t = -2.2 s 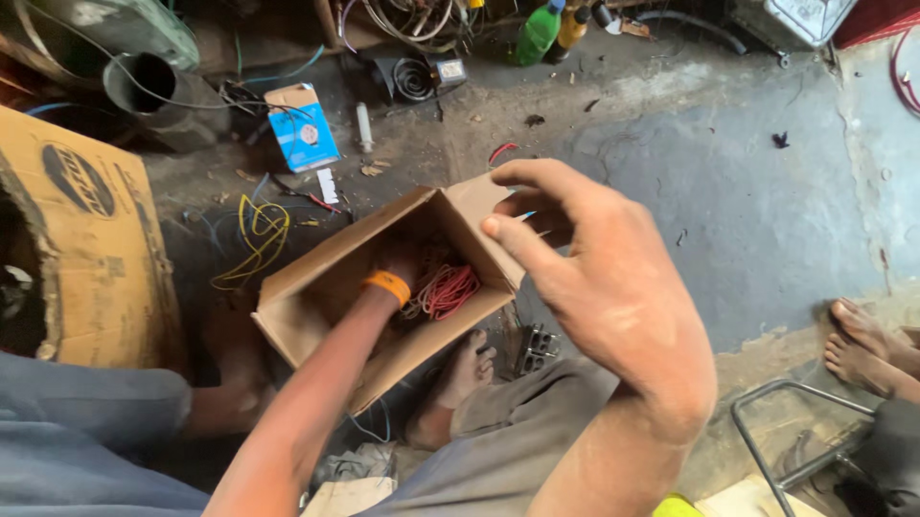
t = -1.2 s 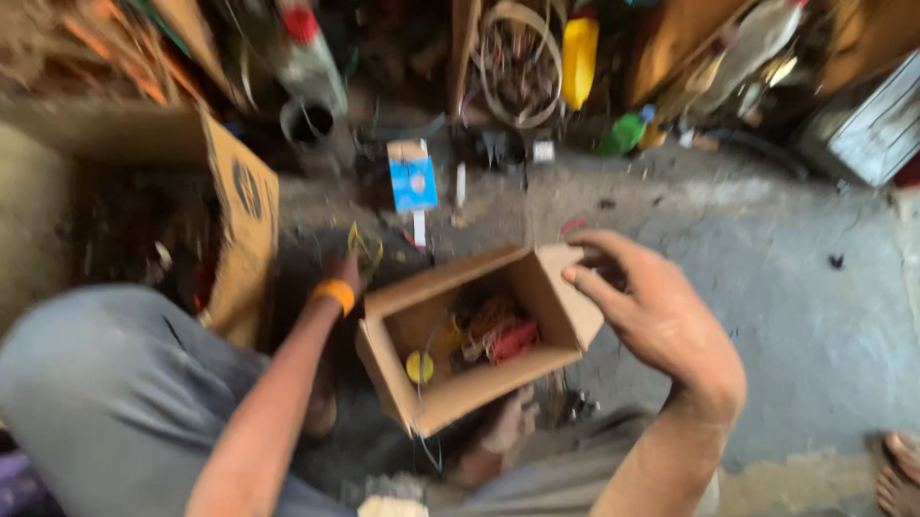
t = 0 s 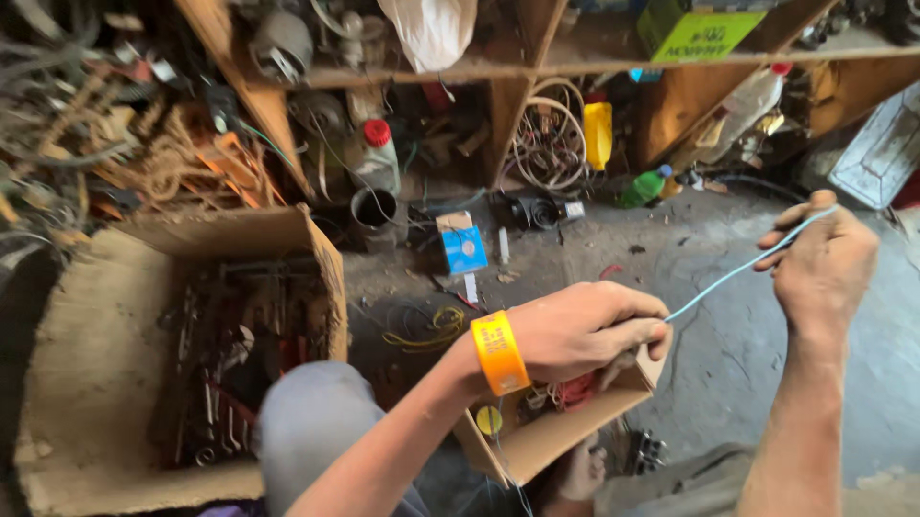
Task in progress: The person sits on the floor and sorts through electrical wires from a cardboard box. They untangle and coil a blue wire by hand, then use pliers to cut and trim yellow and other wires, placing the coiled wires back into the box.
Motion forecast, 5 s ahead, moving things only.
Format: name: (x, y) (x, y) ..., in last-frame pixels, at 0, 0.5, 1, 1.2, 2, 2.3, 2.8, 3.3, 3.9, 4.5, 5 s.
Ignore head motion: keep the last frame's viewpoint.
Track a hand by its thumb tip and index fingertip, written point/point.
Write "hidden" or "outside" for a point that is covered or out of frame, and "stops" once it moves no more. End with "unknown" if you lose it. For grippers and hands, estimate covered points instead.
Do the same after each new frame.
light blue electrical wire: (726, 279) (711, 270) (579, 278) (536, 228) (586, 278) (586, 268) (585, 253) (608, 316) (640, 340) (601, 356) (602, 392)
left hand: (648, 333)/(636, 358) (575, 336)/(552, 361) (579, 277)/(609, 287) (548, 249)/(555, 236) (596, 298)/(621, 293) (626, 360)/(642, 341) (590, 292)/(592, 281) (601, 288)/(635, 310) (622, 346)/(628, 376) (588, 354)/(604, 387) (592, 365)/(602, 402)
right hand: (823, 191)/(779, 224) (831, 245)/(845, 233) (540, 348)/(533, 344) (516, 349)/(514, 373) (557, 350)/(550, 384) (671, 305)/(658, 308) (591, 334)/(592, 344) (595, 322)/(600, 311) (654, 322)/(659, 337) (660, 353)/(630, 366) (627, 395)/(593, 387)

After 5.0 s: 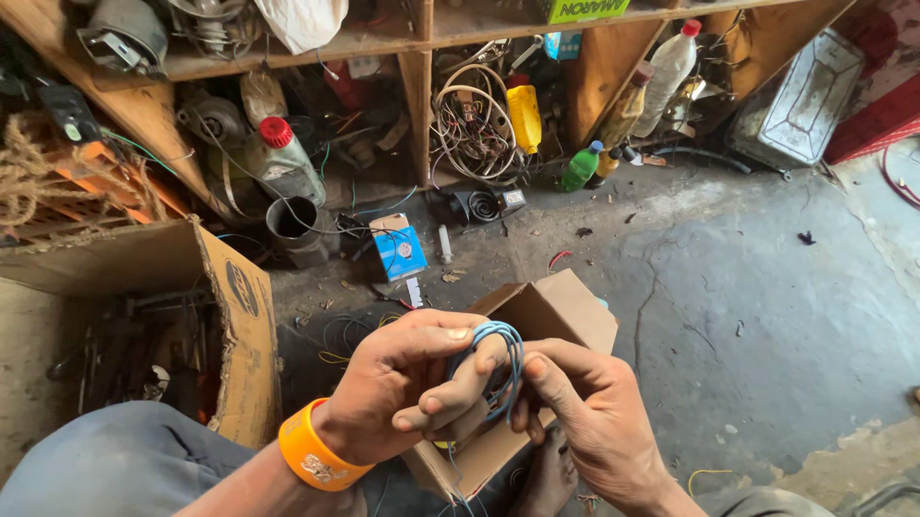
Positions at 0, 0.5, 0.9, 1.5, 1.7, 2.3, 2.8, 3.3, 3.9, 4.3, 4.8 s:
light blue electrical wire: (493, 362) (489, 366) (492, 351) (507, 345) (509, 353) (512, 332) (500, 350) (502, 354) (503, 364) (502, 367) (490, 364)
left hand: (463, 323)/(476, 367) (457, 324)/(473, 368) (465, 311)/(489, 352) (490, 345)/(494, 386) (497, 354)/(504, 396) (475, 317)/(495, 370) (465, 315)/(483, 356) (464, 318)/(485, 362) (470, 326)/(488, 368) (469, 330)/(487, 369) (478, 316)/(493, 365)
right hand: (531, 365)/(497, 364) (534, 373)/(501, 372) (533, 355)/(500, 359) (614, 306)/(525, 304) (538, 361)/(521, 336) (536, 357)/(524, 342) (573, 329)/(500, 346) (571, 346)/(509, 343) (542, 366)/(510, 345) (538, 369)/(510, 349) (523, 374)/(509, 347)

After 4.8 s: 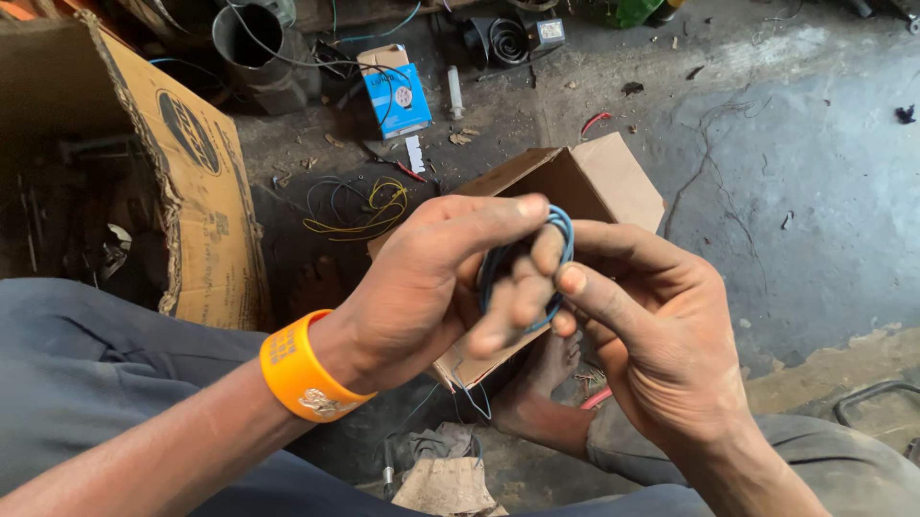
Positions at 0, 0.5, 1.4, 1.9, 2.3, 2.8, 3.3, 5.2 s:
light blue electrical wire: (535, 261) (549, 236) (533, 298) (545, 346) (548, 360) (604, 313) (615, 359) hidden
light blue electrical wire: (474, 402) (474, 402) (474, 402) (474, 402) (474, 402) (474, 402) hidden (470, 367)
left hand: (528, 189)/(547, 267) (547, 137)/(546, 189) (538, 234)/(541, 293) (604, 301)/(544, 376) (604, 321)/(537, 399) (606, 336)/(538, 393) (586, 340)/(503, 400) (462, 297)/(469, 304)
right hand: (577, 277)/(557, 237) (582, 260)/(587, 217) (583, 291)/(571, 234) (588, 312)/(552, 292) (591, 325)/(574, 315) (652, 326)/(636, 293) (630, 380)/(605, 315) (585, 274)/(599, 273)

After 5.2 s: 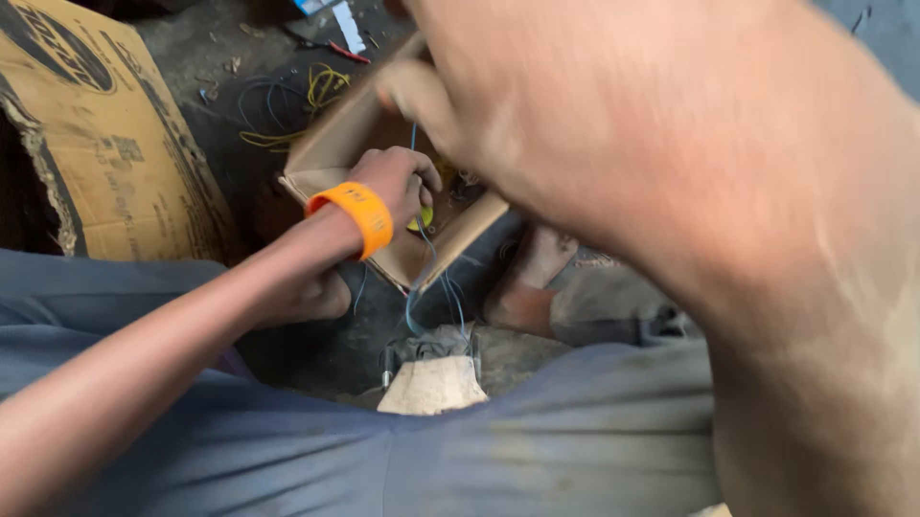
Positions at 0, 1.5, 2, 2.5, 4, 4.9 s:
light blue electrical wire: (425, 258) (412, 49) (413, 30) (413, 9) (424, 126) (434, 51)
left hand: (418, 184)/(432, 191) (300, 152)/(283, 104) (363, 188)/(331, 142) (275, 139)/(309, 196) (303, 44)/(337, 39) (292, 64)/outside

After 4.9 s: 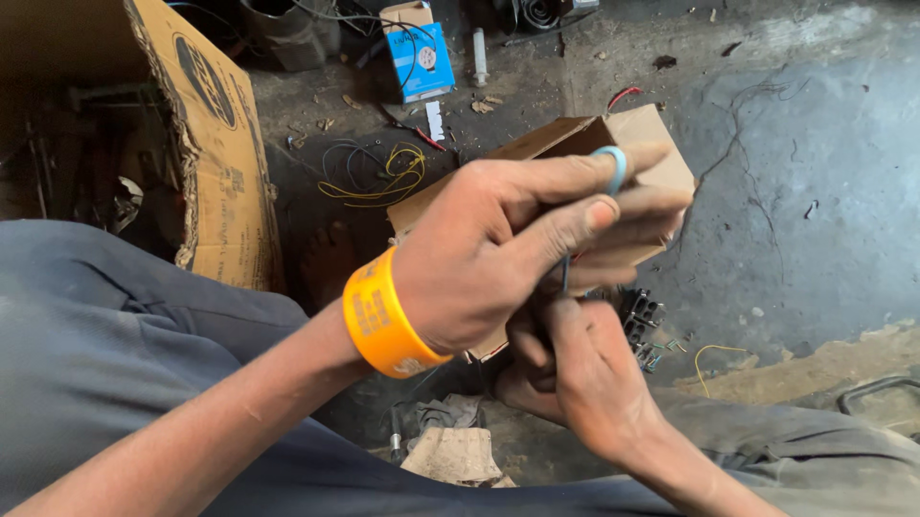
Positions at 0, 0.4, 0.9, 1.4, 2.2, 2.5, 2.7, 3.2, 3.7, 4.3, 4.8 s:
light blue electrical wire: (601, 194) (581, 234) (633, 243) (590, 156) (658, 323) (639, 271) (600, 198) (565, 154) (632, 220) (578, 227) (571, 206)
left hand: (597, 214)/(645, 163) (598, 244)/(638, 197) (611, 266)/(687, 276) (592, 249)/(613, 209) (626, 342)/(679, 386) (627, 283)/(648, 330) (580, 220)/(603, 252) (572, 183)/(578, 198) (635, 234)/(619, 270) (560, 185)/(561, 235) (557, 185)/(544, 241)
right hand: (547, 296)/(544, 353) (621, 290)/(630, 323) (661, 173)/(654, 235) (565, 293)/(563, 347) (725, 153)/(719, 219) (701, 171)/(682, 194) (597, 242)/(594, 199) (519, 314)/(521, 329) (671, 239)/(646, 242) (597, 234)/(581, 192) (574, 235)/(552, 206)

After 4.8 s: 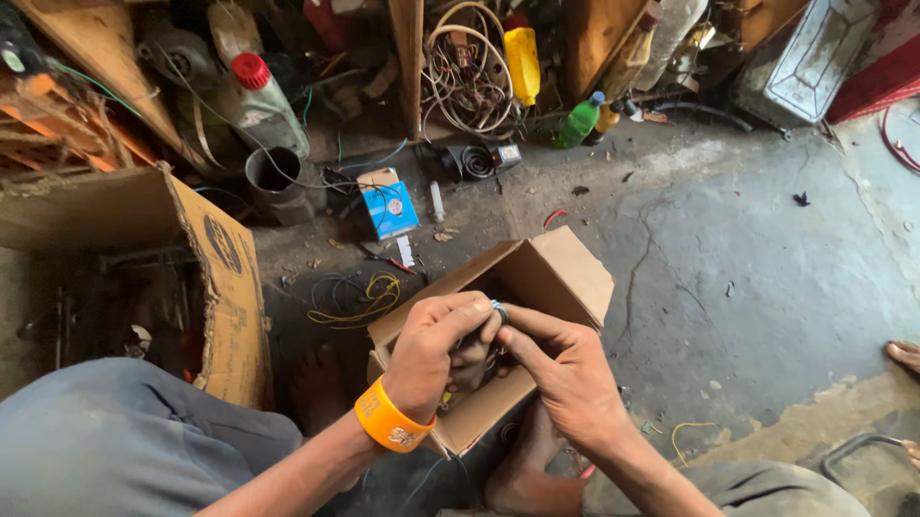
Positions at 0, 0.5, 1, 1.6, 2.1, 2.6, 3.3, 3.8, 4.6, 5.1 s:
light blue electrical wire: (496, 316) (516, 297) (503, 359) (506, 351) (514, 351) (535, 363) (518, 292) (499, 307) hidden hidden
left hand: (480, 303)/(477, 343) (508, 306)/(517, 313) (524, 334)/(550, 329) (540, 354)/(551, 343) (541, 367)/(551, 352) (529, 365)/(558, 352) (536, 290)/(557, 283) (498, 316)/(482, 305) (530, 322)/(528, 307) (355, 236)/(371, 257)
right hand: (504, 337)/(487, 317) (535, 317)/(523, 295) (530, 342)/(503, 340) (509, 402)/(497, 361) (502, 397)/(495, 398) (530, 383)/(524, 393) (523, 318)/(505, 322) (585, 279)/(590, 250) (550, 294)/(549, 278) (557, 293)/(550, 264)

